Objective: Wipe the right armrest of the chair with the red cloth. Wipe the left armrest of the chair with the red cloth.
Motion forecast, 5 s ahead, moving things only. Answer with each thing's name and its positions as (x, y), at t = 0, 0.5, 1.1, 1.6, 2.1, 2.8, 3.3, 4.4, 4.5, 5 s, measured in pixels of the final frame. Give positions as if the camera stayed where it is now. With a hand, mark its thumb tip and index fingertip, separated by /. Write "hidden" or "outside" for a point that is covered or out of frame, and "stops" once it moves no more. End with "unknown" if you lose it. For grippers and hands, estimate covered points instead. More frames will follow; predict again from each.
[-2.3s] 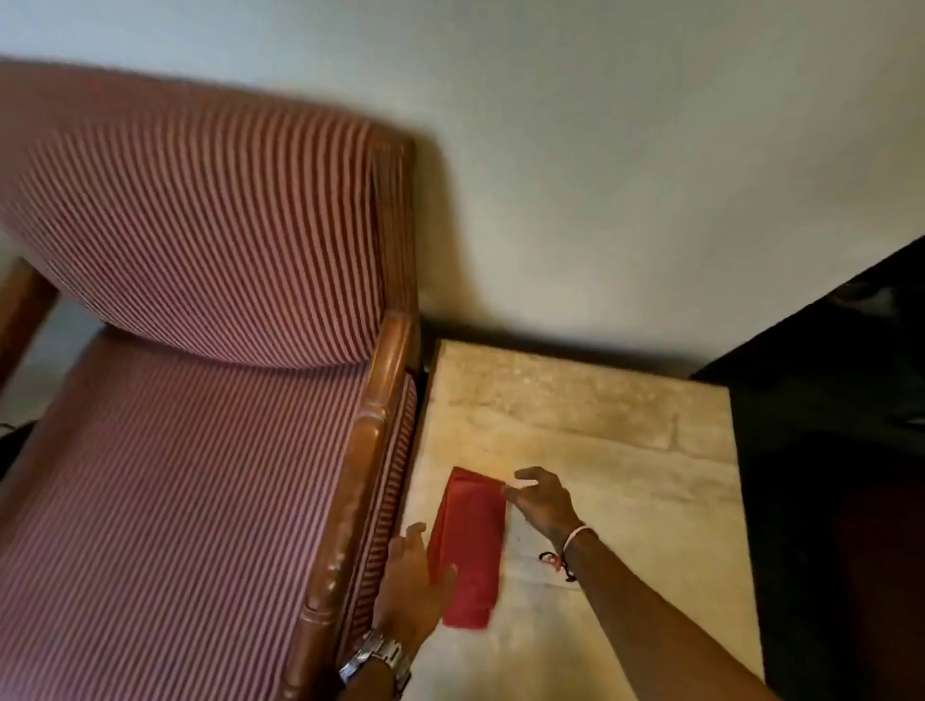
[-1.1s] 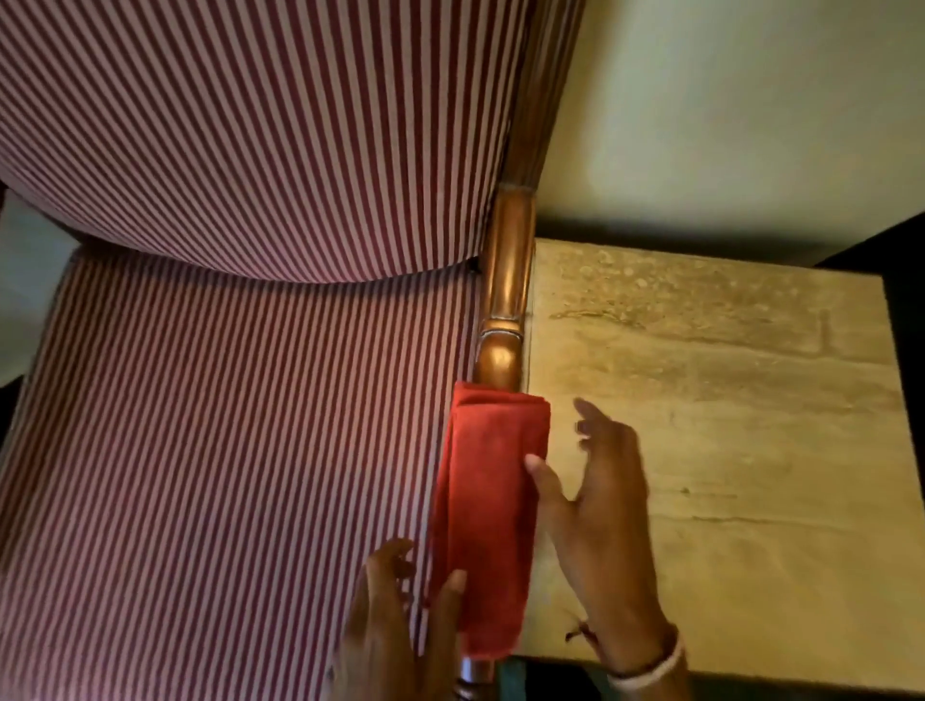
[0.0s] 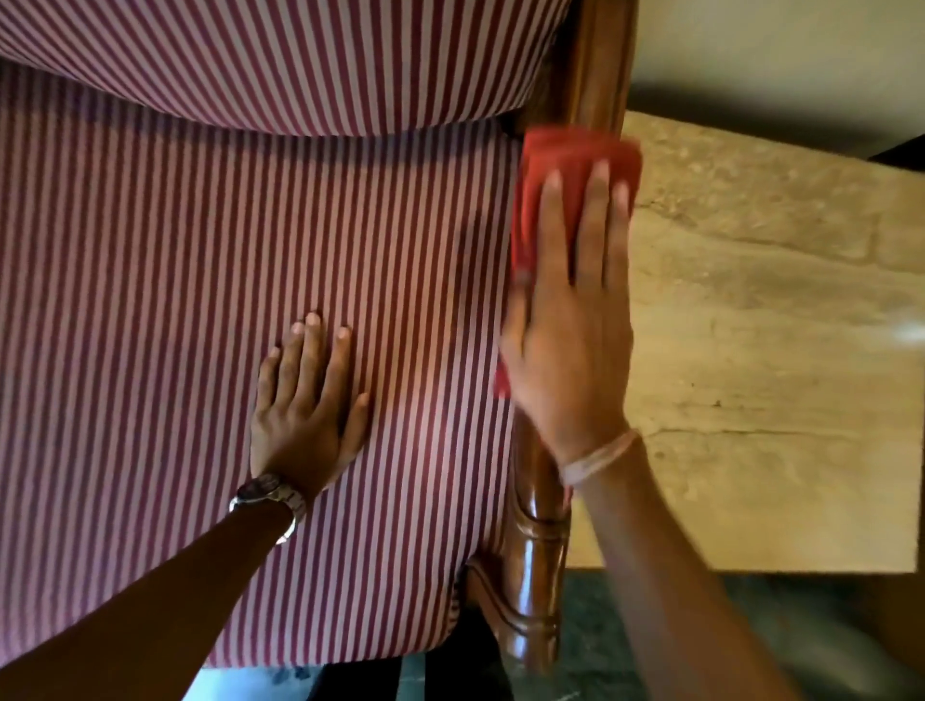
folded red cloth: (568, 263) (569, 340) (586, 222) (586, 197) (581, 241) (557, 407) (560, 414) outside outside outside
left hand: (358, 390)/(331, 328) (354, 388)/(329, 328) (354, 387)/(327, 325) (353, 388)/(328, 328) (355, 389)/(328, 328) (354, 390)/(326, 328) (353, 392)/(330, 330) outside outside outside
right hand: (529, 264)/(568, 185) (519, 338)/(558, 257) (541, 229)/(593, 141) (545, 205)/(606, 123) (539, 250)/(593, 162) (502, 430)/(544, 338) (502, 428)/(548, 338) outside outside (68, 342)/(98, 274)

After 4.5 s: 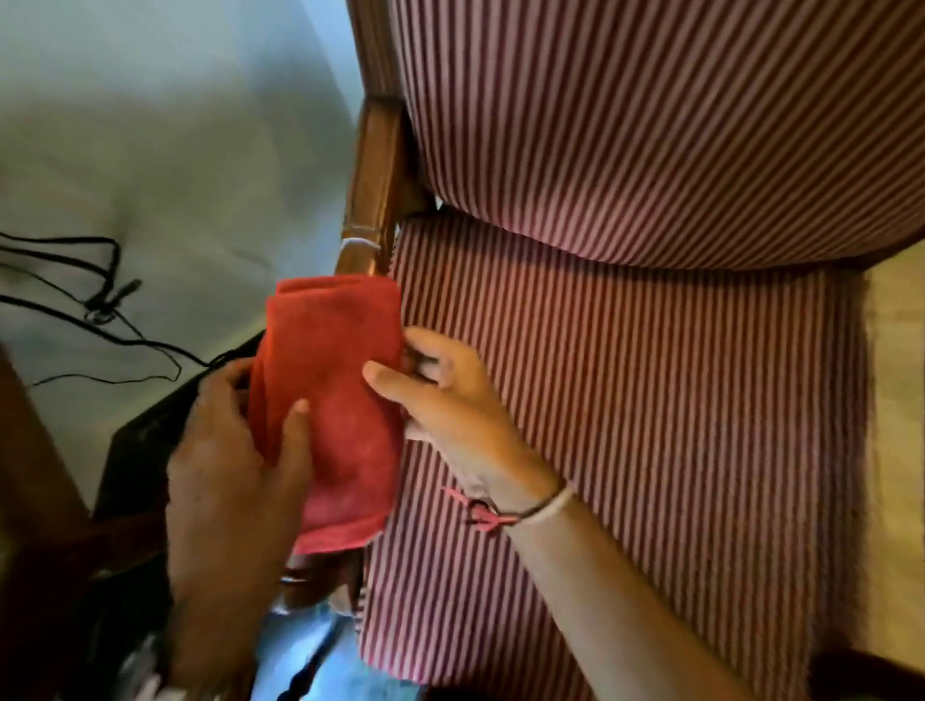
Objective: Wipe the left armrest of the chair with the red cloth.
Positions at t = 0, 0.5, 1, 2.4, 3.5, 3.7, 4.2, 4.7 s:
folded red cloth: (330, 412) (322, 403) (323, 428) (336, 382) (338, 369) (368, 224) (358, 283) (350, 309)
left hand: (304, 409)/(263, 374) (362, 399)/(333, 341) (373, 452)/(353, 390) (379, 410)/(371, 342) (385, 405)/(375, 326) (404, 243)/(401, 175) (399, 298)/(390, 230) (391, 321)/(389, 254)
right hand: (374, 374)/(365, 348) (491, 416)/(511, 367) stops

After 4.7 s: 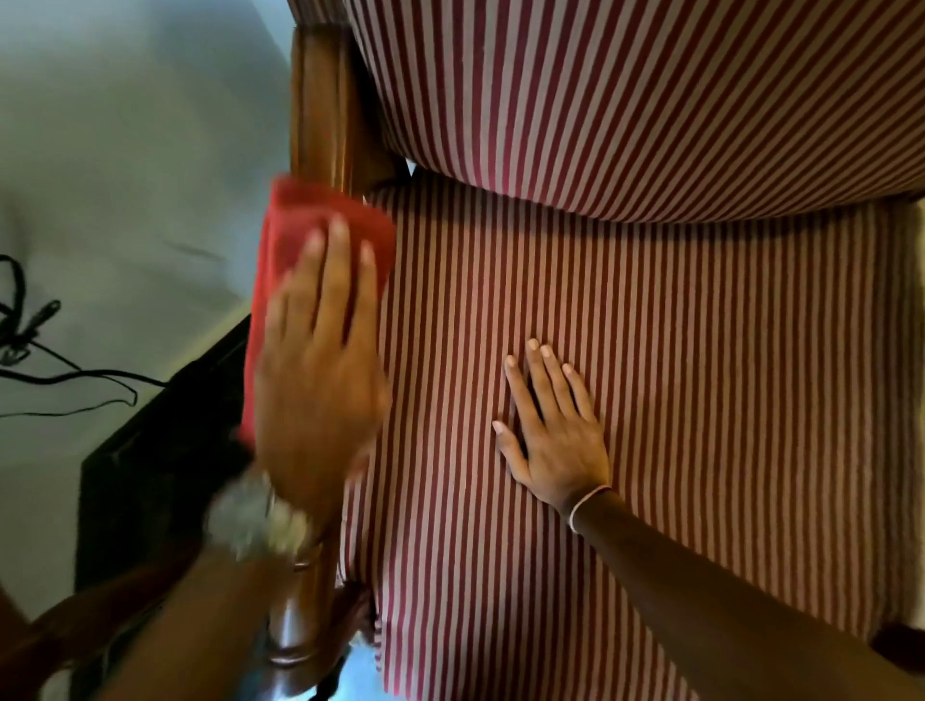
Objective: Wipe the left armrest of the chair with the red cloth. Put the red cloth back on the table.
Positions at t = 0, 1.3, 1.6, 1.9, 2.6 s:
folded red cloth: (314, 325) (607, 452) outside outside outside
left hand: (370, 333)/(356, 249) (602, 484)/(575, 419) outside outside outside
right hand: (500, 417)/(518, 358) (637, 382)/(625, 326) outside outside outside

